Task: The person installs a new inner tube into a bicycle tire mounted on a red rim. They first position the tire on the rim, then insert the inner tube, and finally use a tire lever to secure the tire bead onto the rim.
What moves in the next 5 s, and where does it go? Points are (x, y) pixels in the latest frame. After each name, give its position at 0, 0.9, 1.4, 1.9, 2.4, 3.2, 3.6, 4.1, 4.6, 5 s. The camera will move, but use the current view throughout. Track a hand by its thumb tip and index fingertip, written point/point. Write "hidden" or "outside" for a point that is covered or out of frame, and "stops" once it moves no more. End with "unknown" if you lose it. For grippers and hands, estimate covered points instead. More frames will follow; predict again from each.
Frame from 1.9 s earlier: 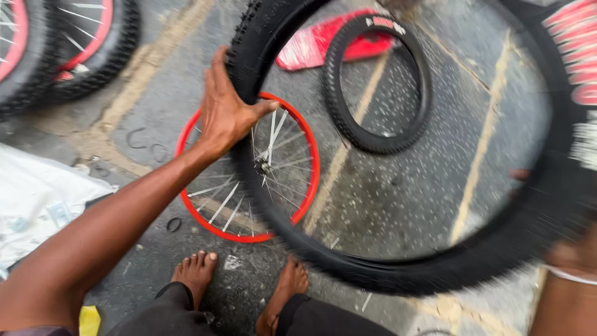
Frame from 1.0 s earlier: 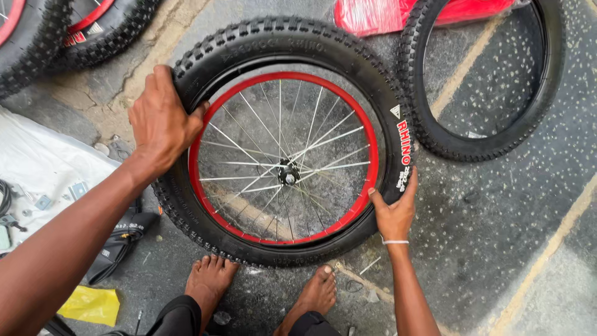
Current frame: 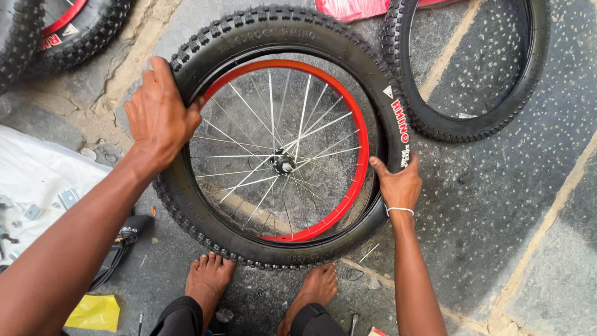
black knobby RHINO tire: (282, 137) (274, 136) (278, 136) (281, 142) (279, 148) (277, 162) (264, 149) (262, 164) (268, 175) (272, 169)
red spoked wheel rim: (279, 154) (279, 154) (279, 154) (286, 155) (284, 156) (283, 167) (272, 151) (273, 160) (287, 175) (296, 176)
left hand: (198, 97)/(161, 65) (191, 95)/(157, 60) (197, 111)/(172, 54) (214, 112)/(190, 61) (219, 111)/(203, 68) (219, 145)/(178, 85) (201, 227)/(187, 201) (187, 219)/(172, 192) (202, 203)/(192, 171) (209, 204)/(198, 175)
right hand: (370, 157)/(411, 152) (365, 159)/(401, 154) (367, 160)/(401, 156) (370, 160)/(393, 161) (368, 166)/(391, 173) (370, 173)/(392, 167) (369, 267)/(382, 269) outside (408, 309)/(414, 296) (368, 245)/(365, 233)

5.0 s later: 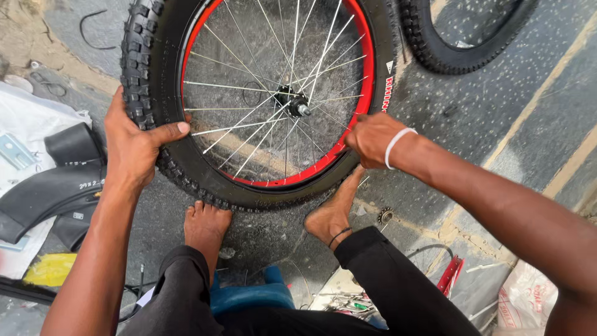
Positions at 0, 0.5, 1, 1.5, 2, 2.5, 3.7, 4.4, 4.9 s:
black knobby RHINO tire: (261, 79) (263, 85) (264, 83) (276, 87) (286, 80) (287, 88) (293, 95) (284, 87) (278, 82)
red spoked wheel rim: (282, 89) (286, 94) (285, 94) (291, 97) (292, 91) (287, 100) (298, 105) (290, 98) (287, 93)
metal tire lever tool: (383, 184) (374, 175) (366, 167) (388, 161) (286, 177) (227, 161) (271, 185) (250, 204) (253, 208)
left hand: (187, 131)/(159, 93) (191, 133)/(159, 92) (186, 134)/(156, 95) (192, 145)/(166, 109) (206, 110)/(125, 74) (187, 130)/(147, 94) (216, 167)/(196, 156) (212, 170)/(199, 158) (203, 168)/(180, 153)
right hand: (365, 157)/(360, 146) (352, 163)/(349, 158) (375, 176)/(383, 171) (415, 168)/(404, 164) (314, 200)/(311, 179) (245, 171)/(237, 169) (283, 186)/(270, 181) (255, 212)/(263, 224) (244, 238)/(254, 234)

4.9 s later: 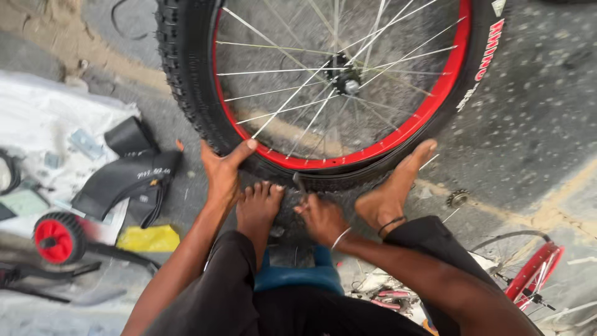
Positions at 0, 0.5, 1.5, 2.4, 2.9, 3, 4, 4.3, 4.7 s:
black knobby RHINO tire: (331, 51) (338, 57) (342, 57) (339, 52) (347, 53) (348, 35) (330, 12) (330, 9) (312, 23)
red spoked wheel rim: (341, 63) (345, 67) (344, 71) (338, 67) (354, 74) (355, 54) (362, 45) (365, 27) (350, 52)
metal tire lever tool: (301, 188) (318, 171) (310, 190) (317, 172) (317, 201) (315, 188) (436, 201) hidden hidden
left hand: (251, 154)/(229, 136) (250, 133)/(223, 113) (258, 135)/(228, 108) (241, 116)/(220, 101) (248, 133)/(219, 107) (254, 131)/(223, 105) (211, 30)/outside (283, 166)/(237, 131) (181, 58)/outside
right hand: (292, 217)/(302, 213) (348, 185)/(337, 169) (323, 205)/(329, 200) (349, 171)/(349, 164) (302, 208)/(305, 207) (309, 207)/(311, 200) (423, 207)/(428, 210) (415, 180)/(419, 183) (427, 184)/(430, 187)

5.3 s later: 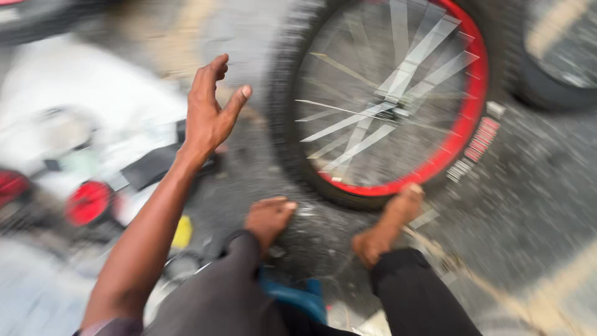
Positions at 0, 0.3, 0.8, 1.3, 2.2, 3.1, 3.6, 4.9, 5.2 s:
black rubber inner tube with brass valve: (157, 166) (183, 165) hidden hidden hidden hidden hidden hidden hidden
left hand: (247, 93)/(223, 61) (196, 151)/(173, 107) outside outside outside unknown
right hand: (395, 206)/(399, 208) (437, 215)/(442, 218) outside unknown

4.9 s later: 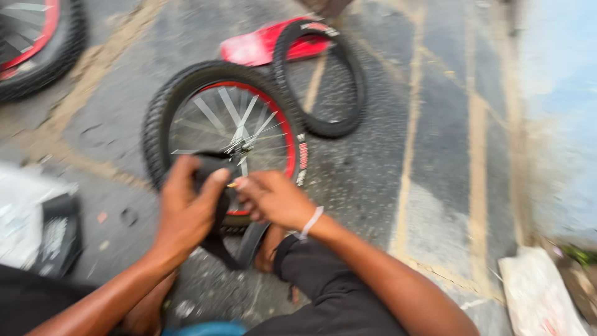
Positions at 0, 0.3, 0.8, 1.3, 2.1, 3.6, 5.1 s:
black rubber inner tube with brass valve: (219, 205) (227, 200) (221, 197) (235, 189) (243, 198) (235, 193) (232, 196)
left hand: (225, 168)/(217, 169) (225, 174)/(240, 169) (222, 165)/(238, 164) (234, 157)/(243, 160) (246, 164)/(260, 165) (246, 168)/(256, 172) (245, 172)/(255, 172)
right hand: (241, 181)/(245, 197) (245, 184)/(247, 187) (246, 171)/(238, 191) (254, 166)/(242, 182) (262, 172)/(254, 193) (264, 168)/(257, 186) (260, 192)/(255, 184)

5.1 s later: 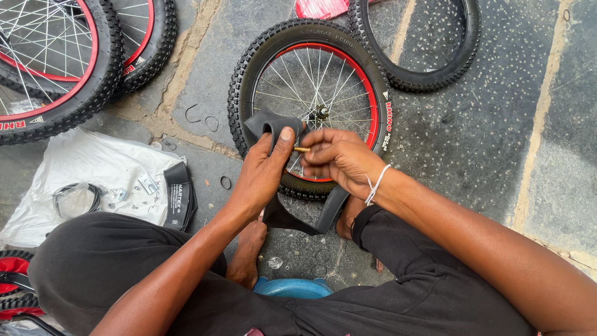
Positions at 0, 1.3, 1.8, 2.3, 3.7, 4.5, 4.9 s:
black rubber inner tube with brass valve: (282, 159) (265, 162) (292, 158) (351, 81) (450, 42) (299, 123) (300, 127)
left hand: (288, 131)/(304, 133) (241, 138)/(255, 147) (207, 103)/(269, 115) outside (300, 13)/outside (239, 112)/(224, 107) (233, 123)/(231, 102)
right hand: (311, 153)/(306, 146) (386, 198)/(386, 196) (337, 162)/(326, 158) (535, 64)/outside (590, 44)/(573, 42) (361, 183)/(359, 169) (353, 190)/(355, 168)

